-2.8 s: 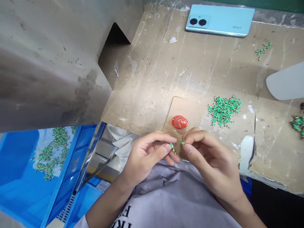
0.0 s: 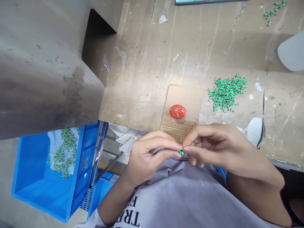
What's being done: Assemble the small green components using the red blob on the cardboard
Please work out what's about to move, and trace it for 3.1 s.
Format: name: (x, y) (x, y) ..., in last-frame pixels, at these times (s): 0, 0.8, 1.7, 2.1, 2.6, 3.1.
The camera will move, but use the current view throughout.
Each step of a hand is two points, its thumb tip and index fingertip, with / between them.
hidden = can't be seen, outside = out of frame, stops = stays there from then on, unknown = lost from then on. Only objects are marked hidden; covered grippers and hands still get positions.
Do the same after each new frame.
left hand: (187, 155)/(188, 152) (188, 154)/(185, 154) (186, 158)/(180, 149) (185, 158)/(184, 151) (175, 153)/(180, 154) (175, 153)/(180, 156)
right hand: (178, 157)/(186, 159) (181, 151)/(185, 159) (179, 154)/(179, 156) (189, 159)/(181, 163) (183, 153)/(177, 161) (186, 157)/(175, 163)

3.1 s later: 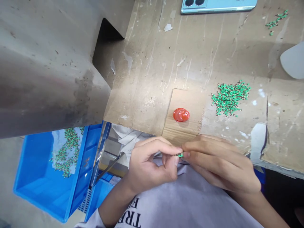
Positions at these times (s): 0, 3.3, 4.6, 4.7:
right hand: (190, 160)/(179, 165) (259, 178)/(266, 191) (254, 113)/(260, 116) (238, 122)/(246, 120)

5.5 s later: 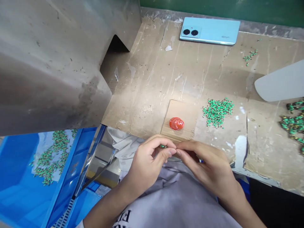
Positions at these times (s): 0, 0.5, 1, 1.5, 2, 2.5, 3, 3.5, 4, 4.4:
green and brass valve body: (162, 146) (163, 145) (159, 139) (162, 141) (164, 142) (162, 142) (165, 144) (169, 149) (174, 154) (176, 156)
tiny green pin: (203, 131) (190, 131) (186, 124) (184, 125) (184, 125) (190, 127) (189, 129) (189, 132) (186, 151) hidden
green and brass valve body: hidden hidden (164, 147) (164, 151) (159, 147) (156, 144) (158, 144) (157, 144) hidden hidden
left hand: (174, 148)/(176, 153) (166, 138)/(169, 139) (164, 136)/(165, 139) (167, 139)/(167, 141) (167, 140)/(167, 139) (171, 143)/(164, 143) (173, 144)/(168, 144) (174, 149)/(168, 146) (187, 164)/(175, 155) (188, 163)/(181, 154)
right hand: (178, 150)/(175, 152) (190, 134)/(187, 136) (188, 126)/(185, 130) (186, 127)/(184, 130) (185, 127)/(183, 129) (191, 130)/(191, 133) (193, 131)/(191, 135) (191, 134)/(191, 139) (188, 150)/(188, 156) (179, 153)/(180, 159)

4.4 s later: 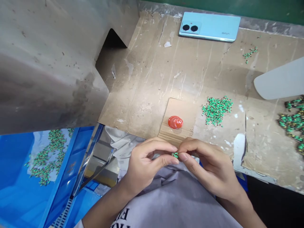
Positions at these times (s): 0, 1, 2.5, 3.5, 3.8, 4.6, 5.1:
green and brass valve body: (175, 155) (173, 157) (172, 160) (174, 160) (174, 159) (173, 156) (223, 133)
green and brass valve body: hidden hidden hidden hidden (160, 157) (157, 154) (158, 142)
left hand: (187, 162)/(180, 154) (187, 165)/(176, 159) (185, 174)/(170, 163) (174, 163)/(180, 159) (168, 158)/(175, 159) (165, 155)/(174, 158) (168, 146)/(169, 131)
right hand: (178, 152)/(179, 159) (178, 159)/(176, 162) (173, 161)/(169, 161) (185, 164)/(176, 169) (182, 165)/(175, 170) (179, 161)/(173, 165) (225, 137)/(228, 138)

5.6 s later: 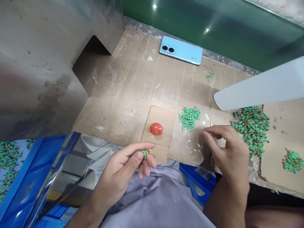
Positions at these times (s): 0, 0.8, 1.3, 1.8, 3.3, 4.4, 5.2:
green and brass valve body: (146, 153) (145, 161) (140, 163) (138, 163) (139, 154) (142, 156) (148, 155)
tiny green pin: hidden hidden (160, 168) (158, 164) (163, 131) (171, 136) (171, 135)
left hand: (145, 151)/(153, 147) (165, 161)/(165, 164) (167, 170)/(157, 171) (158, 167)/(157, 169) (148, 155)/(139, 156) (149, 156)/(147, 158) (154, 157)/(150, 155)
right hand: (207, 131)/(207, 131) (169, 163)/(166, 168) (162, 170)/(157, 170) (158, 165)/(160, 169) (165, 132)/(164, 135) (174, 139)/(174, 142) (174, 140)/(174, 143)

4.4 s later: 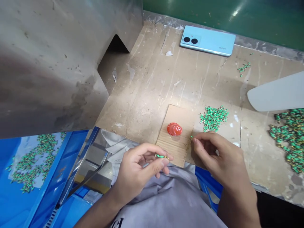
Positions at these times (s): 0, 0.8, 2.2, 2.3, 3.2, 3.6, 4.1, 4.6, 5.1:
green and brass valve body: (161, 156) (167, 156) (175, 167) (175, 168) (178, 171) (177, 170) (179, 174) (175, 170) (177, 170)
left hand: (169, 157)/(166, 158) (174, 159)/(169, 156) (185, 176)/(178, 169) (187, 177)/(179, 169) (190, 183)/(180, 172) (189, 185)/(178, 171) (190, 187)/(179, 176) (189, 186)/(175, 171) (178, 175)/(182, 171)
right hand: (195, 141)/(195, 144) (194, 141)/(194, 145) (177, 165)/(177, 171) (178, 166)/(177, 172) (181, 167)/(179, 175) (181, 167)/(179, 175) (179, 178)/(178, 177) (178, 174)/(174, 176) (186, 175)/(179, 182)

